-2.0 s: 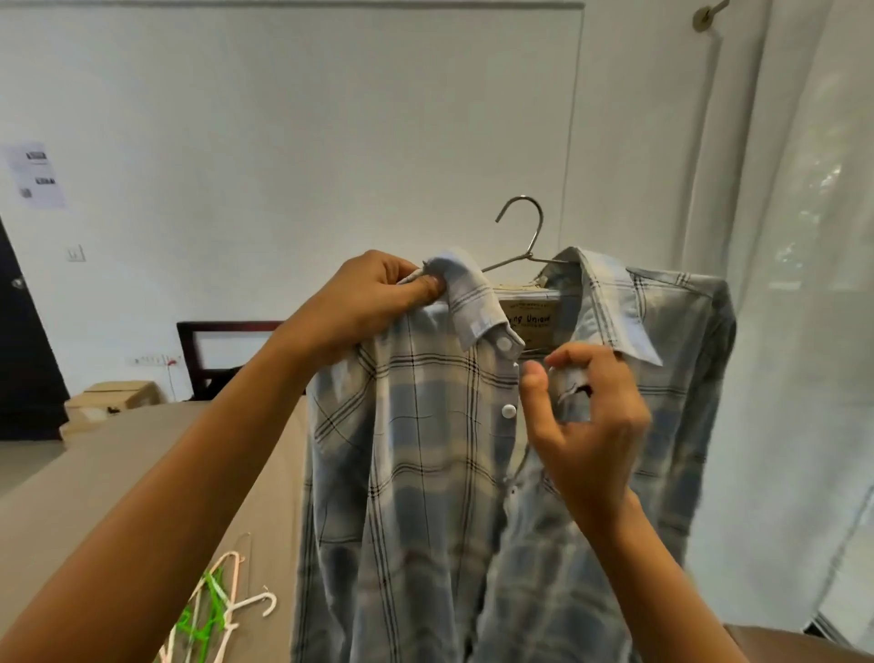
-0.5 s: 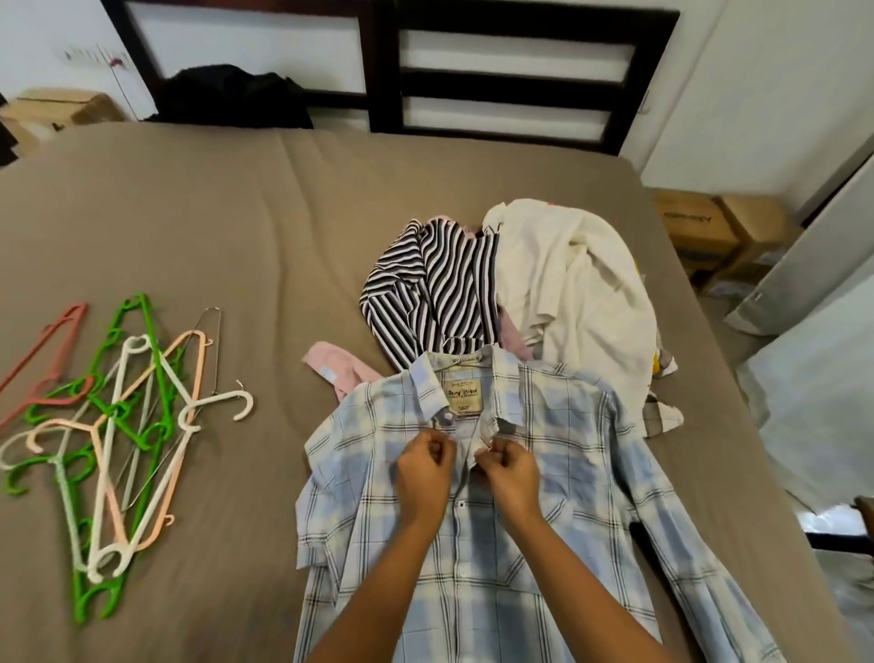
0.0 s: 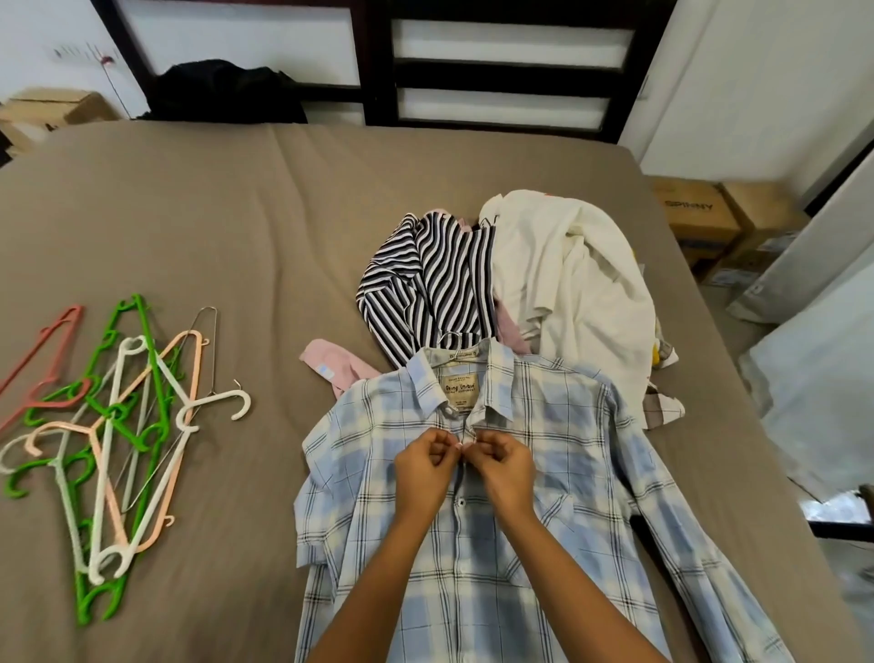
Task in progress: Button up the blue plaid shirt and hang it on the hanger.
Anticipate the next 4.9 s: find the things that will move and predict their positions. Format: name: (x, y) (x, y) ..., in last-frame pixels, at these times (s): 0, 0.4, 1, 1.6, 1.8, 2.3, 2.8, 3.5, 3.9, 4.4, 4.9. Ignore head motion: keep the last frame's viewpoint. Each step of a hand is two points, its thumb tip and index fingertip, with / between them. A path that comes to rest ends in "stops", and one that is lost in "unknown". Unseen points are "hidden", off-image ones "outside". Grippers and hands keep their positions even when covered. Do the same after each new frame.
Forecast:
blue plaid shirt: (471, 567) (469, 566) (467, 563) (465, 538) (467, 519) (714, 614) hidden hidden hidden hidden hidden
metal shirt hanger: (457, 357) (457, 357) (457, 357) (457, 357) (457, 357) (806, 261) hidden hidden hidden hidden hidden
left hand: (457, 446)/(455, 443) (462, 443)/(458, 443) (454, 438)/(453, 445) (379, 384)/(379, 393) (378, 380)/(380, 374) (561, 287)/(570, 299) unknown
right hand: (466, 448)/(472, 435) (464, 451)/(468, 432) (458, 448)/(466, 443) (529, 384)/(529, 378) (542, 373)/(556, 378) outside unknown

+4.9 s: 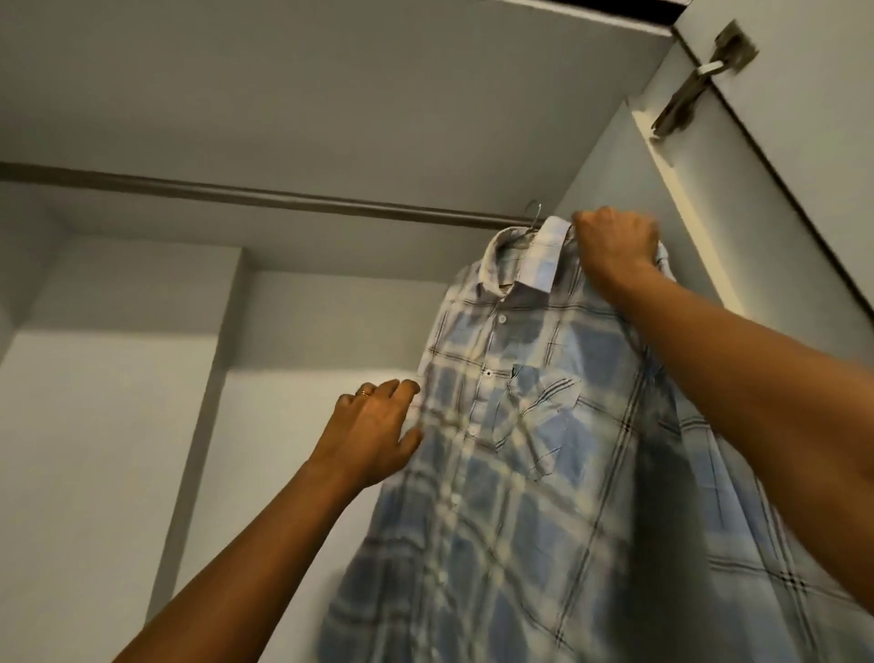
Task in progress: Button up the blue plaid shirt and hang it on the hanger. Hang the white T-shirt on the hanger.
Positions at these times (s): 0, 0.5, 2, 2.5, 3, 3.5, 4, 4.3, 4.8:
blue plaid shirt: (533, 465) (590, 432) hidden hidden hidden hidden hidden hidden hidden
left hand: (424, 419)/(418, 377) (427, 432)/(422, 417) unknown
right hand: (597, 229)/(591, 225) (577, 238)/(577, 231) unknown

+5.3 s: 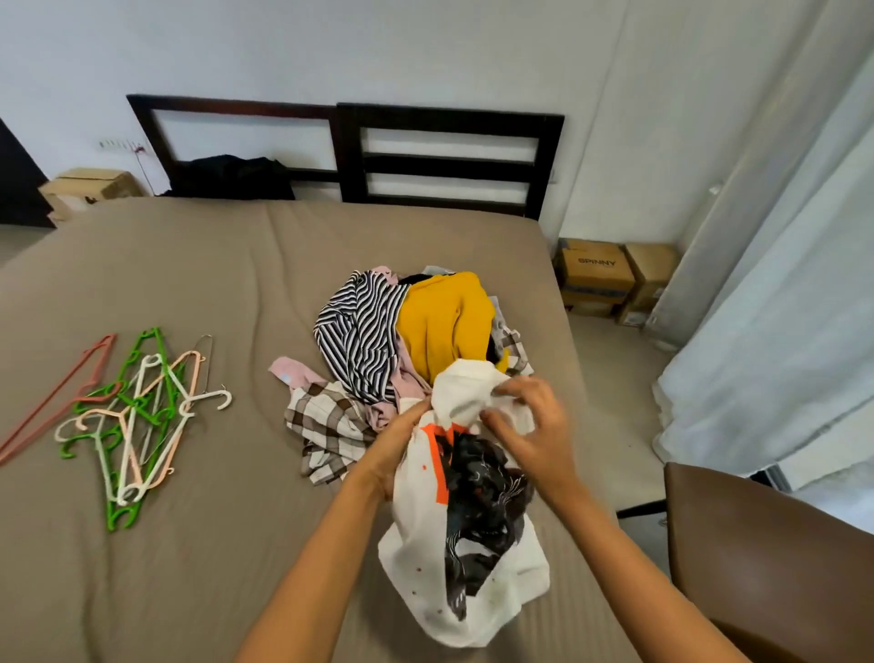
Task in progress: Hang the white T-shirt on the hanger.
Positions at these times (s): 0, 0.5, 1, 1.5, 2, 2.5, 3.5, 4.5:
white Panther T-shirt: (464, 506) (460, 530) (547, 630) outside outside outside outside (345, 505)
left hand: (445, 397)/(461, 409) (356, 389)/(350, 403) (448, 524)/(430, 486) (414, 399)/(421, 412) (453, 538)/(536, 450) outside/(383, 661) outside/(229, 662) (342, 491)/(333, 463)
right hand: (478, 411)/(488, 383) (554, 388)/(525, 379) (577, 410)/(562, 401) (685, 621)/(665, 659) (454, 573)/(492, 345) (754, 567)/outside (573, 569)/(554, 543) (414, 515)/(437, 470)

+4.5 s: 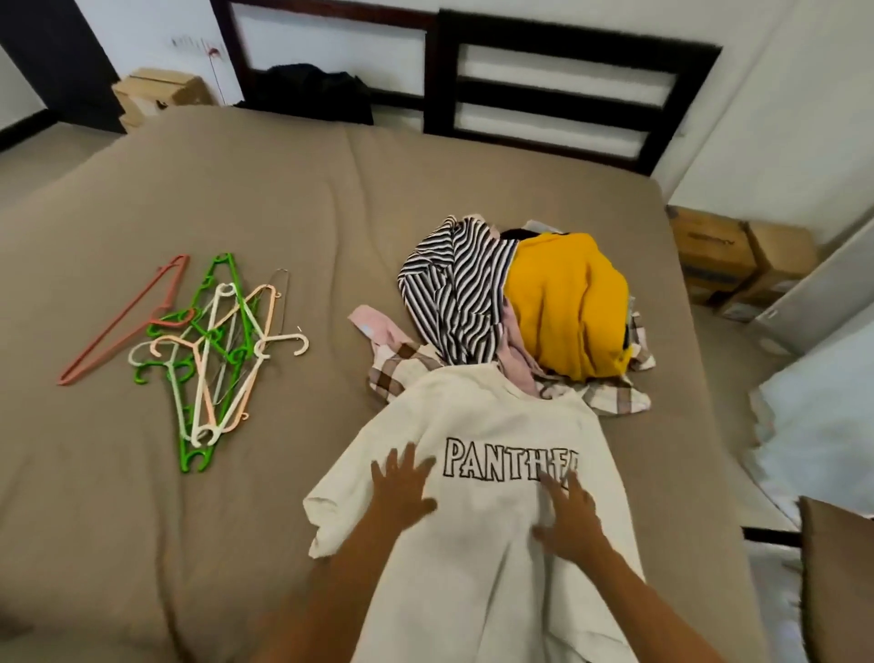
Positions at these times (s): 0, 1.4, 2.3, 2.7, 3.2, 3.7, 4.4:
white Panther T-shirt: (485, 526) (339, 408) stops
green plastic hanger: (218, 312) (214, 313) (265, 217) (271, 193) (242, 177) (300, 352) (523, 384)
white plastic hanger: (227, 355) (230, 369) (278, 368) (251, 381) (250, 373) (242, 379) (242, 379)
left hand: (442, 480)/(429, 443) (194, 430)/(207, 408) (216, 462)/(216, 436) (193, 433)/(197, 422) (192, 424)/(194, 421) (282, 377)/(280, 367) (441, 373)/(472, 366)
right hand: (525, 523)/(549, 471) (219, 372)/(234, 352) (308, 334)/(302, 332) (294, 315)/(288, 314) (254, 299)/(262, 306) (270, 415)/(274, 424) (614, 401)/(631, 375)

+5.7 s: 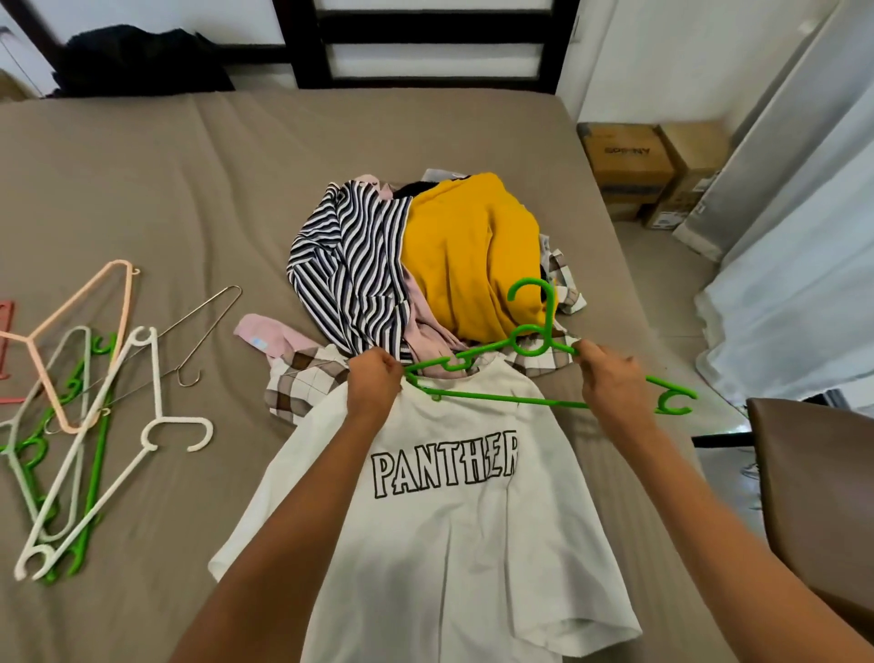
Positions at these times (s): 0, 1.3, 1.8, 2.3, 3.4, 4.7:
white Panther T-shirt: (451, 526) (425, 548) (419, 554) (371, 564) (364, 570) (346, 593)
green plastic hanger: (539, 369) (501, 395) (485, 390) (427, 413) (363, 429) (363, 421)
left hand: (391, 364)/(391, 371) (383, 420)/(371, 436) (384, 429)/(369, 424) (359, 390)/(355, 411) (325, 423)/(324, 422) (320, 413)/(346, 399)
right hand: (589, 362)/(581, 360) (560, 385)/(551, 387) (543, 387)/(533, 380) (487, 424)/(474, 407) (378, 452)/(435, 430) (441, 428)/(438, 413)

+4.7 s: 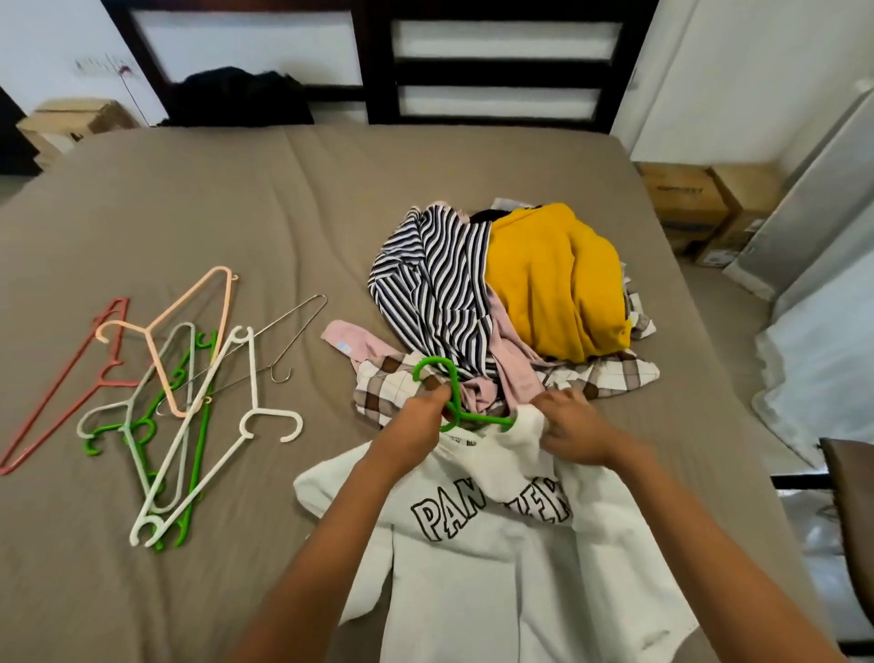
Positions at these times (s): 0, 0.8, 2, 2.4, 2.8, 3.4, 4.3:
white Panther T-shirt: (492, 561) outside hidden hidden hidden hidden hidden

